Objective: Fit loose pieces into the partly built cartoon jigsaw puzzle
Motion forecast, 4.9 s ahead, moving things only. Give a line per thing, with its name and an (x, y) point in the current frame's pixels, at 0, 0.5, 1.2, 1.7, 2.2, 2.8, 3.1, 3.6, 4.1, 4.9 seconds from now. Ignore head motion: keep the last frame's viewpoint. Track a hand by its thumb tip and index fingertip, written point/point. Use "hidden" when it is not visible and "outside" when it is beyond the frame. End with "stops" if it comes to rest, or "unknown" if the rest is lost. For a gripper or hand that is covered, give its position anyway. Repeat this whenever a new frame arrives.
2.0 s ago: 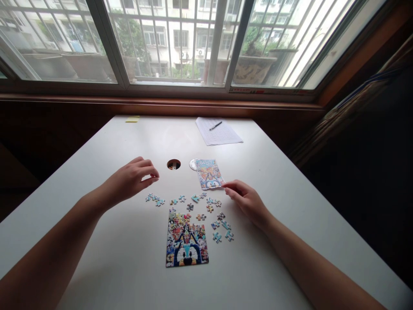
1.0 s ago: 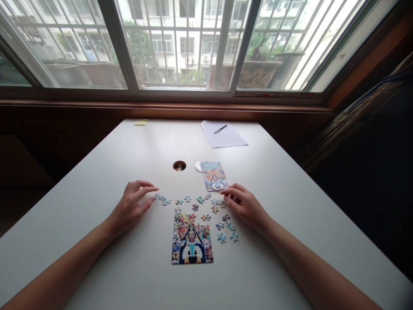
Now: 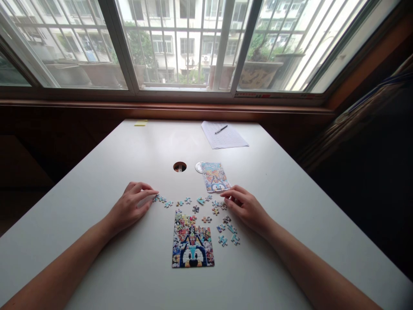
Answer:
light blue jigsaw piece: (201, 201) (201, 201) (201, 201) (201, 201) (201, 201) (200, 202) (202, 202) (195, 203) (183, 209) (183, 209)
left hand: (151, 200)/(159, 194) (151, 202)/(156, 198) (155, 207)/(157, 202) (158, 205)/(160, 201) (161, 219)/(173, 217) (166, 228)/(181, 224) (166, 227)/(181, 219) stops
right hand: (227, 199)/(221, 198) (227, 199)/(221, 198) (227, 199)/(221, 199) (223, 205)/(214, 198) (218, 204)/(208, 201) (205, 204)/(198, 204) (206, 204)/(201, 203) (197, 200)/(195, 199) (187, 205)/(183, 205) (186, 205)/(181, 207)

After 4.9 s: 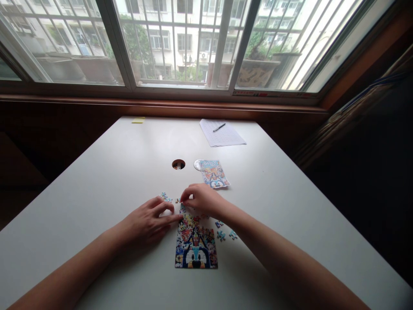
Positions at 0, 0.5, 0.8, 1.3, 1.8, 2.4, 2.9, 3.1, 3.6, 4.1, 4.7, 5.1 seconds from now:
light blue jigsaw piece: (183, 206) (183, 206) (184, 207) (189, 196) (202, 198) stops
right hand: (186, 202)/(181, 203) (186, 203)/(180, 203) (190, 204)/(183, 205) (192, 195)/(190, 196) (211, 203)/(207, 204) (224, 188)/(221, 190) (218, 201)/(211, 201) (216, 201)/(212, 201) (215, 193)/(210, 195) stops

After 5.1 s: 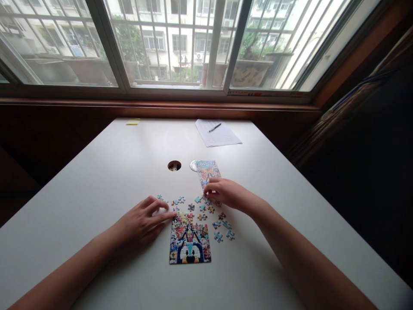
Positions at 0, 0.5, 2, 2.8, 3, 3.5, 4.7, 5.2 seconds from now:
blue and purple jigsaw piece: (216, 225) (216, 225) (216, 225) (216, 225) (216, 225) (216, 225) (210, 218) (209, 220)
right hand: (209, 195)/(204, 197) (209, 194)/(205, 195) (233, 219)/(231, 220) (232, 218)/(229, 217) (232, 220)/(229, 219) (224, 220)/(220, 220) (213, 214)/(214, 218) (214, 216)/(212, 220)

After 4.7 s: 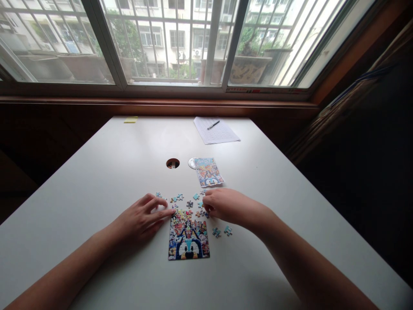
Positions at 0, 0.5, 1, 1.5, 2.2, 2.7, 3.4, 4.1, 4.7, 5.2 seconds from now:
partly built cartoon jigsaw puzzle: (188, 236) (189, 237) (190, 243) stops
blue and purple jigsaw piece: (208, 214) (207, 216) (195, 205) (182, 207) (181, 210) stops
left hand: (159, 219)/(175, 212) (160, 220)/(176, 213) (162, 223)/(178, 217) (164, 224)/(180, 218) (164, 225)/(180, 219) (164, 226)/(180, 219) (163, 223)/(179, 214) (160, 219)/(176, 211) (159, 219)/(177, 211) (157, 212)/(168, 202)
right hand: (211, 210)/(212, 214) (213, 212)/(211, 216) (202, 206)/(200, 204) (191, 206)/(184, 206) (188, 208)/(181, 209) (185, 208)/(182, 210) (188, 205)/(187, 207) (221, 208)/(228, 210) (229, 198)/(238, 203) (231, 196)/(236, 201)

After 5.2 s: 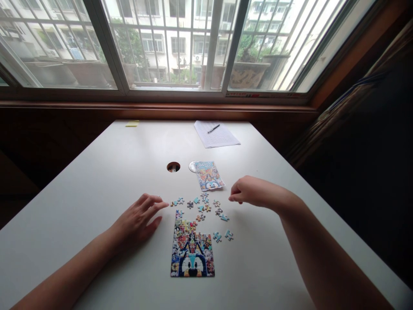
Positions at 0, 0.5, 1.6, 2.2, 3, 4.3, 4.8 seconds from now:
left hand: (158, 217)/(169, 206) (150, 202)/(156, 193) (150, 202)/(158, 194) (151, 203)/(158, 194) (151, 203)/(158, 193) (161, 224)/(178, 219) (162, 226)/(179, 221)
right hand: (232, 200)/(238, 205) (234, 200)/(237, 200) (232, 200)/(235, 202) (232, 201)/(235, 203) (232, 201)/(231, 202) (204, 204)/(202, 205) (200, 202)/(197, 203)

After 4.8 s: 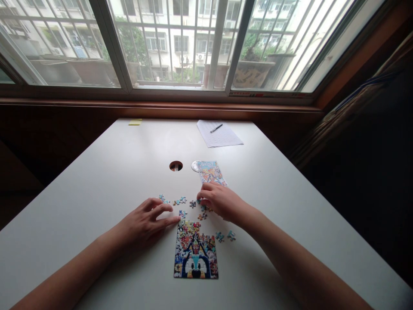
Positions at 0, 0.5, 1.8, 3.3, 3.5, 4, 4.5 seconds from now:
light blue jigsaw piece: (199, 201) (200, 203) (184, 208) (184, 209) (184, 209) (183, 210) (179, 208)
right hand: (202, 201)/(199, 203) (203, 205)/(199, 203) (188, 205)/(182, 206) (194, 204)/(191, 205) (199, 217)/(197, 217) (213, 284)/(204, 254) (206, 277)/(196, 249)

